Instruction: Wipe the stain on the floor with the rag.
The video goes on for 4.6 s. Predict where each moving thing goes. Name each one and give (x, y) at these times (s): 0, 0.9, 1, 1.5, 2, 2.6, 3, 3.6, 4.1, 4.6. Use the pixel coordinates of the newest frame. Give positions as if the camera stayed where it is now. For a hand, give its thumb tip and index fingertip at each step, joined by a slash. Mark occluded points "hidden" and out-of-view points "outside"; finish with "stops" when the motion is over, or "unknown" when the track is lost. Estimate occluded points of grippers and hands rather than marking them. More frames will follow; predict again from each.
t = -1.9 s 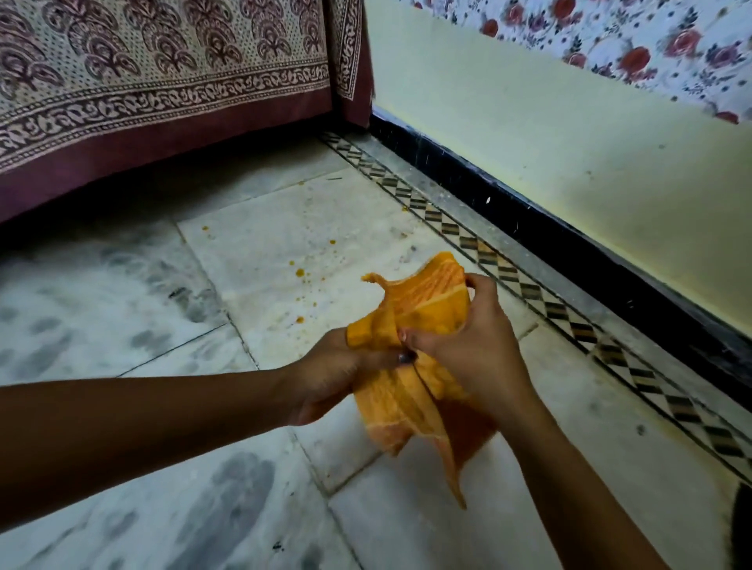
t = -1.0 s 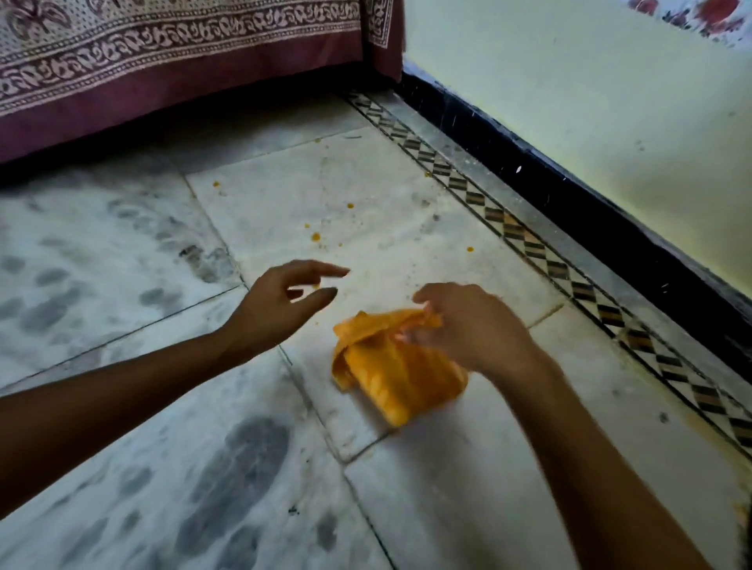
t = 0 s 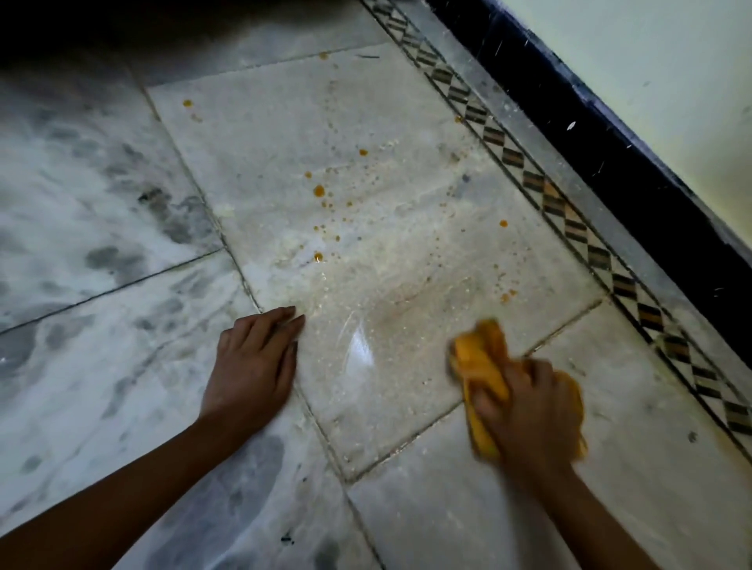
orange rag: (493, 382) (341, 326) (415, 350) (342, 343) (328, 325) (470, 352) (520, 385) (587, 277) (600, 284) (565, 328)
left hand: (292, 343)/(297, 319) (252, 328)/(248, 296) (253, 328)/(250, 297) (246, 332)/(246, 294) (249, 334)/(244, 289) (402, 310)/(406, 280) (411, 324)/(405, 307) (409, 306)/(402, 286) (416, 302)/(404, 283) (398, 289)/(392, 256)
right hand: (474, 384)/(498, 351) (328, 347)/(337, 312) (403, 363)/(417, 325) (330, 365)/(337, 325) (312, 342)/(324, 300) (556, 336)/(540, 285) (531, 435)/(521, 373) (559, 311)/(579, 277) (582, 320)/(590, 287) (564, 373)/(555, 326)

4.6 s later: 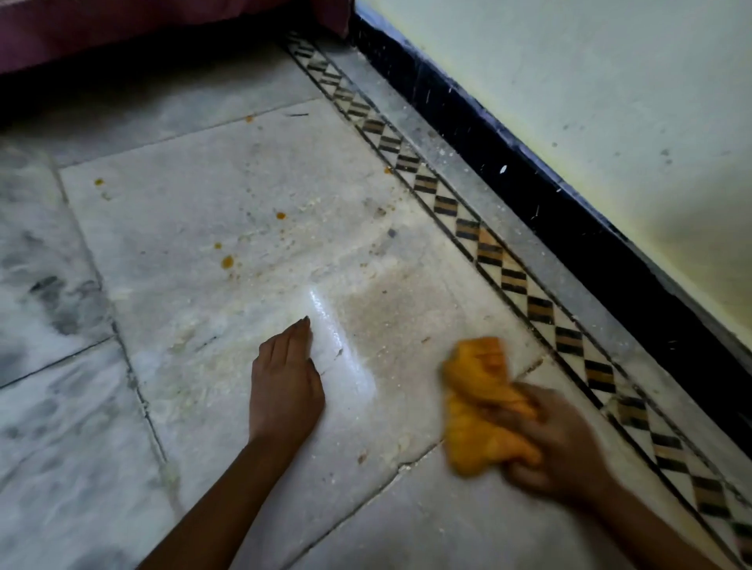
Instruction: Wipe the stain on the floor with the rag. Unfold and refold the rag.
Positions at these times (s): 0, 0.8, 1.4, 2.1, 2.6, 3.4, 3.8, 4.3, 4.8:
orange rag: (484, 405) (499, 281) (431, 318) (334, 390) (338, 407) (341, 421) (316, 375) (345, 225) (112, 304)
left hand: (303, 366)/(301, 327) (297, 369)/(282, 320) (302, 350)/(280, 304) (305, 386)/(306, 376) (327, 404)/(315, 382) (303, 384)/(338, 380) (297, 334)/(312, 320) (232, 248)/(298, 177) (242, 191)/(284, 50)
right hand: (492, 454)/(480, 398) (483, 317)/(500, 280) (440, 354)/(432, 315) (359, 370)/(355, 355) (364, 394)/(380, 396) (350, 400)/(331, 342) (380, 293)/(373, 279) (494, 49)/(490, 11) (236, 306)/(300, 125)

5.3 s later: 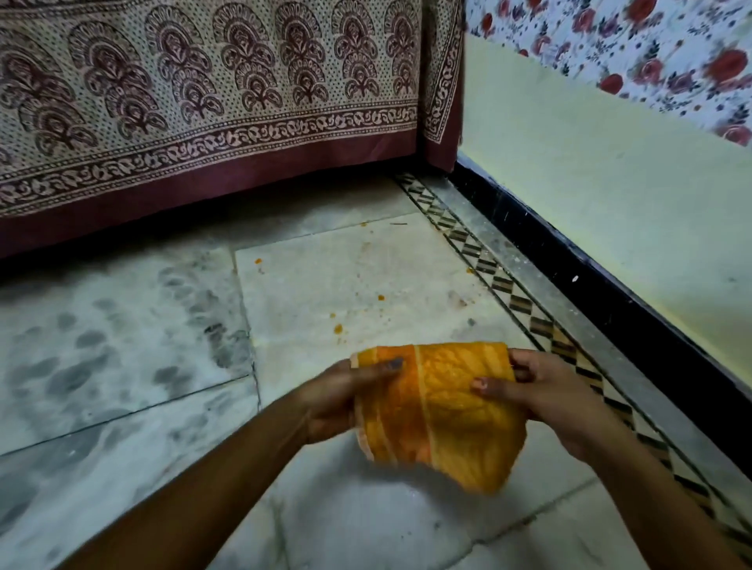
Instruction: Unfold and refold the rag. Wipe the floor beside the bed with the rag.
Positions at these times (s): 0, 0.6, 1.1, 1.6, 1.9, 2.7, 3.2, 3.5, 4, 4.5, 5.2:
orange rag: (437, 409) (398, 253) (331, 339) (337, 287) (355, 357) (313, 270) (318, 241) (251, 291) (243, 296) (319, 275) (328, 337)
left hand: (407, 348)/(424, 365) (348, 269)/(368, 218) (266, 363)/(280, 344) (260, 338)/(270, 325) (239, 330)/(246, 319) (235, 330)/(233, 312) (211, 319)/(207, 306) (211, 319)/(209, 305) (211, 317)/(209, 307) (224, 334)/(229, 306) (289, 259)/(320, 257)
right hand: (466, 386)/(465, 361) (424, 245)/(422, 215) (310, 355)/(321, 321) (310, 315)/(328, 295) (348, 397)/(353, 361) (305, 281)/(331, 254) (319, 265)/(332, 251) (260, 328)/(267, 303) (248, 329)/(252, 304) (316, 306)/(333, 286) (390, 294)/(381, 279)

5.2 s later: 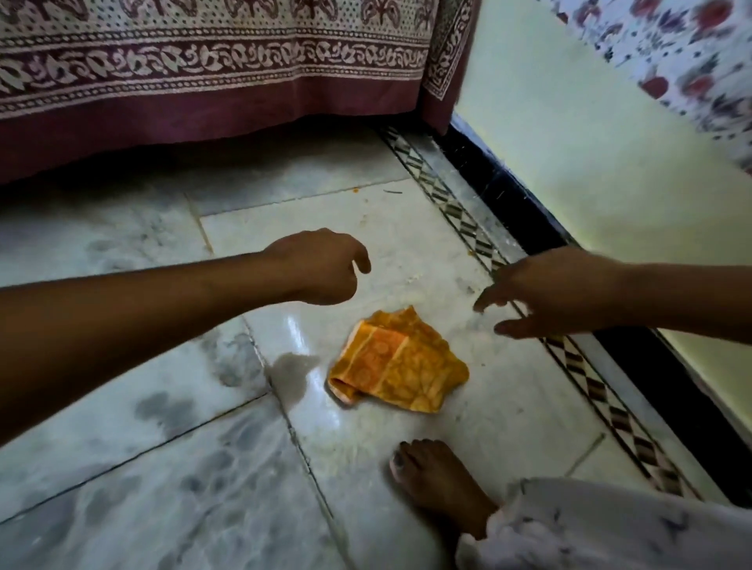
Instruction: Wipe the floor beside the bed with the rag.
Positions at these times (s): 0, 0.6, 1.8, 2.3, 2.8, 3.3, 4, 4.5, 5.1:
orange rag: (397, 362) (496, 318) (473, 262) (405, 265) (327, 201) (411, 195) (446, 250) (515, 281) (508, 280)
left hand: (345, 267)/(374, 260) (394, 336)/(387, 322) (332, 286)/(321, 263) (299, 282)/(297, 258) (296, 239)/(299, 217) (345, 280)/(338, 251) (386, 315)/(377, 295) (385, 326)/(381, 299) (384, 310)/(371, 288)
right hand: (482, 320)/(456, 294) (489, 337)/(491, 307) (472, 282)/(471, 258) (415, 298)/(398, 263) (326, 227)/(314, 200) (396, 216)/(402, 195) (434, 277)/(440, 247) (500, 299)/(505, 273) (502, 301)/(498, 278)

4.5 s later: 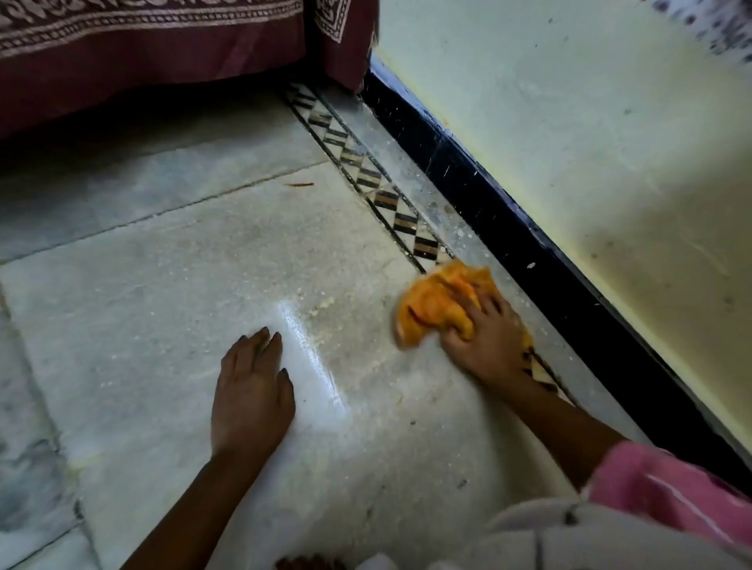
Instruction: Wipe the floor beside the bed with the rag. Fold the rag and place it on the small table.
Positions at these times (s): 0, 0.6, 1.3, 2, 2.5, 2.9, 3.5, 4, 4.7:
orange rag: (452, 302) (448, 300) (393, 234) (331, 205) (276, 344) (279, 350) (250, 336) (211, 299) (241, 340)
left hand: (276, 383)/(272, 345) (265, 368)/(254, 333) (252, 352)/(237, 318) (227, 362)/(220, 338) (227, 339)/(210, 327) (212, 309)/(205, 300) (312, 368)/(247, 310) (272, 329)/(135, 249) (190, 323)/(197, 257)
right hand: (440, 323)/(450, 283) (446, 322)/(445, 288) (391, 251)/(402, 225) (325, 230)/(342, 201) (298, 307)/(297, 272) (284, 346)/(319, 293) (272, 300)/(250, 302) (209, 257)/(192, 235) (265, 315)/(233, 354)

